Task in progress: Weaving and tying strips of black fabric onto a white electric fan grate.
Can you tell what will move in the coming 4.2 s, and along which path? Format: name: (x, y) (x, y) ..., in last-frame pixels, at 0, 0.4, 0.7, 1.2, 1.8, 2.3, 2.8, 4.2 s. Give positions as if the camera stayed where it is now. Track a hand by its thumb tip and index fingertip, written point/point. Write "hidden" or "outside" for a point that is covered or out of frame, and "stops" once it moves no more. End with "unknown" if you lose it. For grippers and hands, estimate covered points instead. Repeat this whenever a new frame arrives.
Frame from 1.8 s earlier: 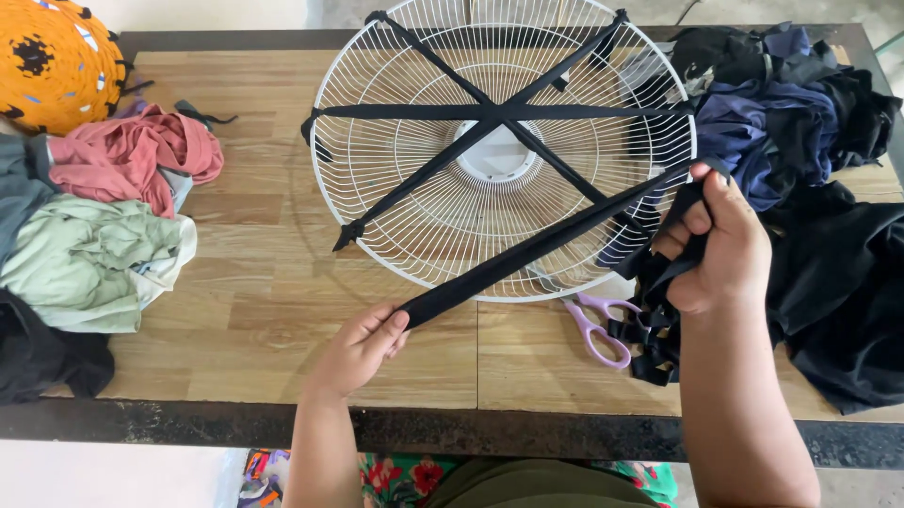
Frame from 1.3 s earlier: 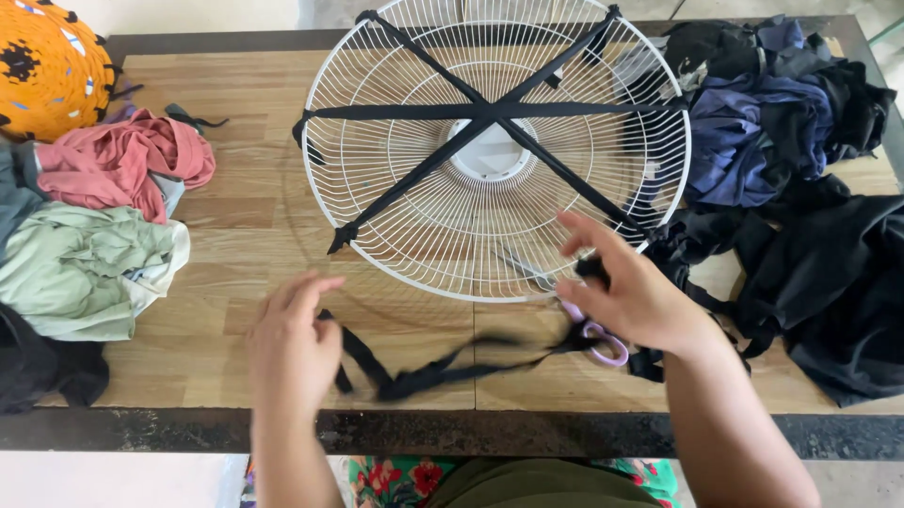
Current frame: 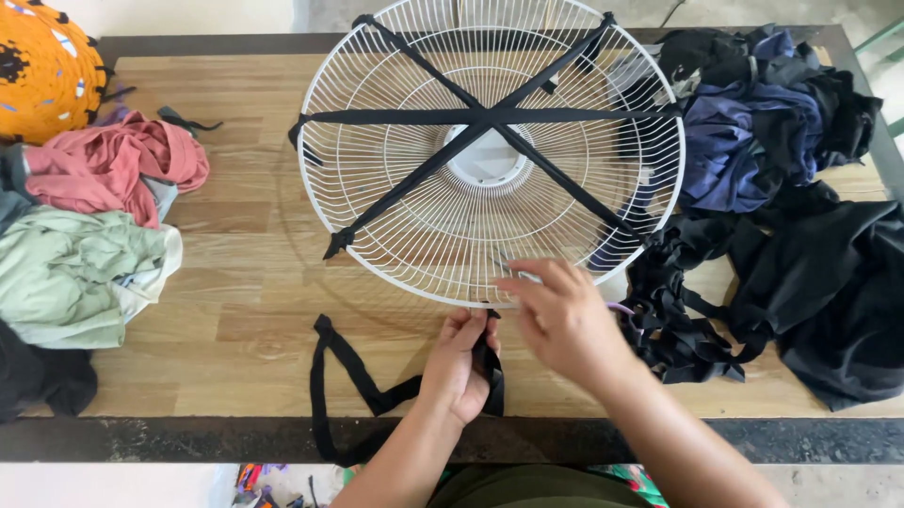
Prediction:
left hand: (478, 313)/(470, 315) (485, 313)/(472, 320) (486, 313)/(479, 317) (494, 317)/(488, 320) (469, 333)/(494, 322) (487, 323)/(508, 326) (496, 327)/(499, 329) (499, 319)/(495, 326)
right hand: (523, 305)/(503, 282) (580, 290)/(565, 274) (521, 315)/(508, 305) (501, 298)/(502, 291) (523, 294)/(522, 291) (513, 324)/(487, 301) (510, 339)/(496, 330) (563, 252)/(572, 239)

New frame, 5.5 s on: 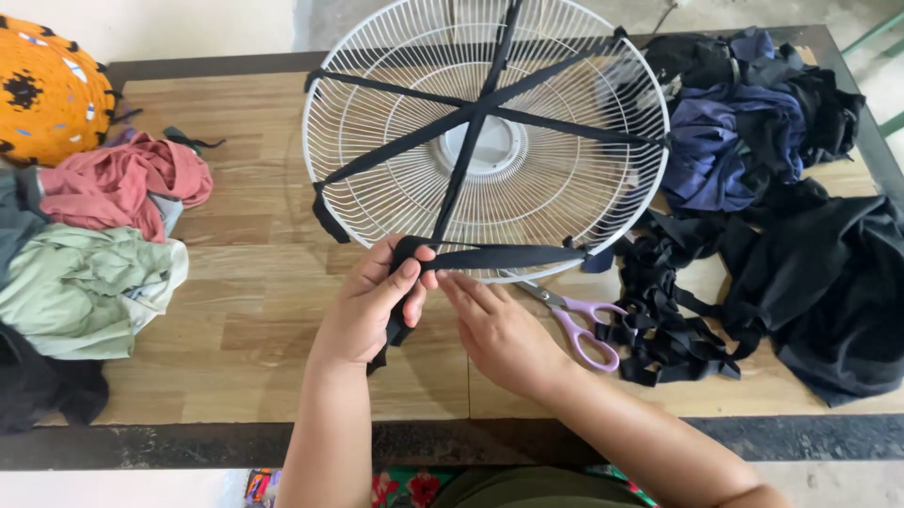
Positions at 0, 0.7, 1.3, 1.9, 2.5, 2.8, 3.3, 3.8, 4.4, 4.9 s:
white round fan grate: (484, 138) (443, 164) (441, 164) (435, 157) (435, 157) (435, 157) (435, 157) (447, 159) stops
long black fabric strip: (424, 257) (430, 221) (432, 206) (404, 224) (417, 227) (423, 222) (397, 214) (458, 188) (445, 183) (448, 185)
purple-handled scissors: (559, 306) (559, 306) (559, 306) (558, 306) (539, 323) (540, 323) (541, 322) (542, 321) (597, 294) (579, 294)
small black scrap with white tag: (527, 90) (527, 90) (527, 90) (527, 90) (527, 90) (363, 228) (480, 346) (544, 442) stops
left hand: (410, 264)/(425, 255) (399, 261)/(414, 257) (435, 271)/(448, 276) (412, 331)/(413, 326) (433, 296)/(429, 286) (429, 320)/(436, 288) (400, 294)/(409, 279) (488, 314)/(502, 245) (479, 290)/(465, 206) (478, 298)/(483, 217)
right hand: (466, 330)/(443, 279) (572, 253)/(573, 242) (588, 276)/(569, 236) (585, 337)/(602, 306) (482, 273)/(458, 268) (366, 237)/(361, 215) (495, 330)/(479, 319) (580, 332)/(567, 309) (616, 325)/(604, 298) (606, 318)/(600, 293)

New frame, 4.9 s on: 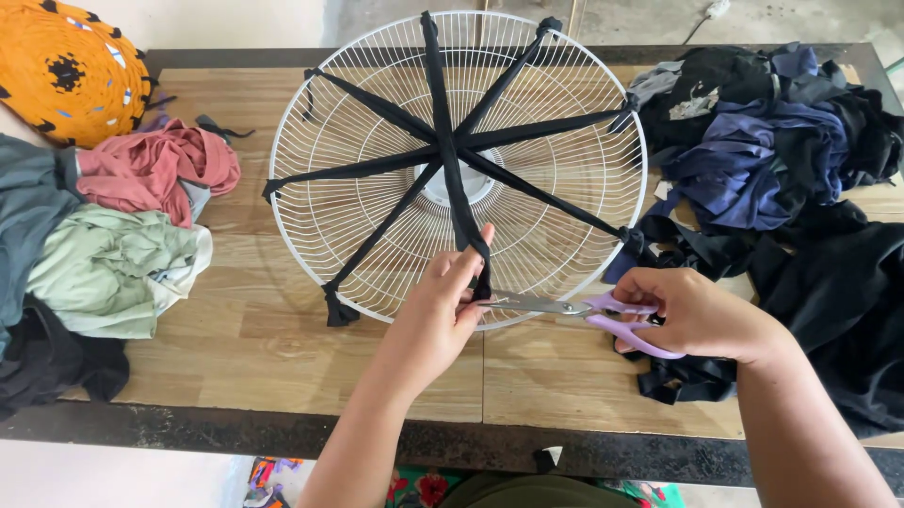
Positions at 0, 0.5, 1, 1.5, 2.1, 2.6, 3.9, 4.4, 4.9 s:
long black fabric strip: (458, 195) (456, 191) (450, 185) (454, 184) (460, 175) (461, 177) (466, 183) (448, 49) (450, 83)
purple-handled scissors: (586, 309) (585, 320) (585, 318) (574, 324) (571, 327) (566, 326) (550, 346) stops
left hand: (484, 308)/(490, 227) (498, 310)/(489, 277) (494, 298)/(502, 280) (500, 308)/(512, 292) (498, 302)/(510, 293) (504, 305)/(509, 293) (510, 352)/(510, 338) (460, 195)/(466, 177) (454, 163)/(455, 158)
right hand: (614, 334)/(609, 308) (608, 349)/(605, 334) (612, 357)/(602, 336) (599, 366)/(585, 337) (598, 376)/(572, 336) (585, 367)/(568, 340) (532, 278)/(514, 284) (459, 23)/(488, 38) (450, 140)/(460, 149)

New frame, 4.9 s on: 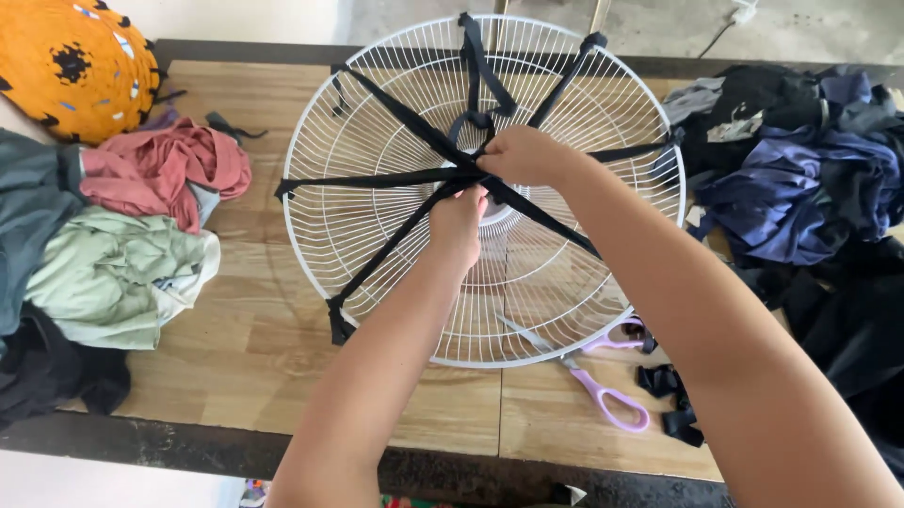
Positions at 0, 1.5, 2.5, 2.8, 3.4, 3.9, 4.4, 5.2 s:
white round fan grate: (483, 188) (483, 188) (483, 188) (483, 188) (483, 188) (483, 188) (493, 216) (480, 216)
long black fabric strip: (483, 102) (489, 221) (503, 211) (487, 217) (484, 224) (485, 232) (498, 219) (483, 215)
left hand: (482, 183)/(483, 179) (498, 295)/(490, 250) (554, 359)/(552, 316) (510, 319)/(509, 300) (516, 295)/(515, 271) (510, 302)/(507, 280) (526, 402)/(533, 376) (520, 387)/(534, 360)
right hand: (481, 163)/(490, 171) (506, 373)/(519, 372) (547, 290)/(553, 297) (525, 322)/(532, 320) (509, 341)/(514, 329) (522, 396)/(501, 418) (538, 395)/(541, 402) (526, 404)/(540, 398)

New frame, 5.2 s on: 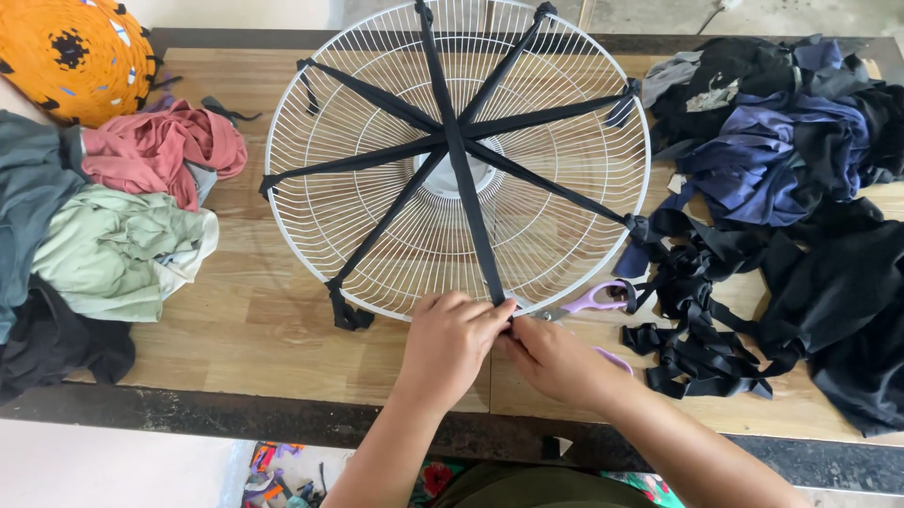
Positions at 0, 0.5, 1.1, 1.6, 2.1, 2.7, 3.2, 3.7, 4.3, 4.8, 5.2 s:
long black fabric strip: (463, 169) (463, 165) (459, 166) (461, 167) (476, 163) (486, 157) (487, 146) (473, 161) (468, 159) stops
left hand: (501, 330)/(513, 305) (497, 330)/(502, 308) (494, 330)/(484, 284) (500, 303)/(467, 264) (494, 303)/(468, 286) (486, 309)/(473, 295) (484, 306)/(484, 286) (491, 310)/(482, 302) (495, 308)/(489, 304) (498, 306)/(492, 303) (505, 316)/(500, 311)
right hand: (506, 347)/(520, 343) (506, 306)/(497, 302) (501, 310)/(488, 298) (502, 285)/(508, 285) (483, 278)/(486, 269) (481, 274)/(488, 266) (467, 267)/(486, 271) (510, 296)/(517, 281) (515, 314)/(512, 302) (516, 317)/(514, 304) (519, 310)/(519, 302)

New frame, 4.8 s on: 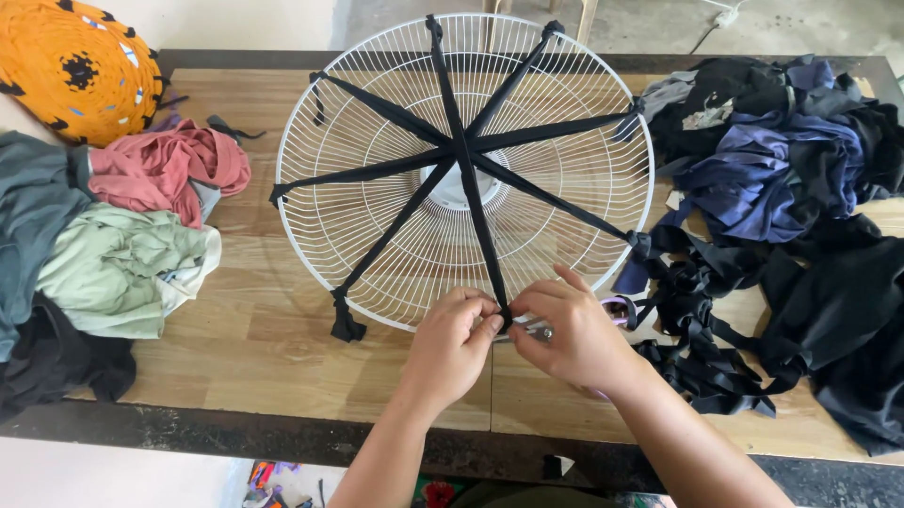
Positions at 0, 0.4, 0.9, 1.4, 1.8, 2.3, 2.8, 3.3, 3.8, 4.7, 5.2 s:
white round fan grate: (465, 174) (465, 174) (465, 174) (465, 174) (465, 174) (465, 174) (465, 174) (472, 182) (476, 177) (482, 160) (477, 161)
long black fabric strip: (468, 172) (464, 170) (470, 172) (469, 176) (477, 179) (472, 179) (476, 180) (453, 187) (468, 159) (455, 176) (455, 176)
left hand: (499, 319)/(493, 315) (506, 329)/(501, 323) (507, 321)/(497, 321) (500, 308)/(492, 306) (512, 278)/(500, 260) (496, 275)/(480, 264) (518, 340)/(523, 301) (469, 275)/(452, 273) (461, 197)/(458, 152) (555, 340)/(551, 335) (562, 346)/(558, 343)
right hand: (517, 330)/(515, 316) (520, 322)/(520, 314) (525, 325)/(527, 317) (514, 341)/(525, 332) (509, 376)/(529, 372) (509, 405)/(528, 386) (521, 357)/(527, 342) (524, 357)/(521, 337) (529, 356)/(507, 334) (637, 292)/(636, 272) (644, 299)/(647, 290)

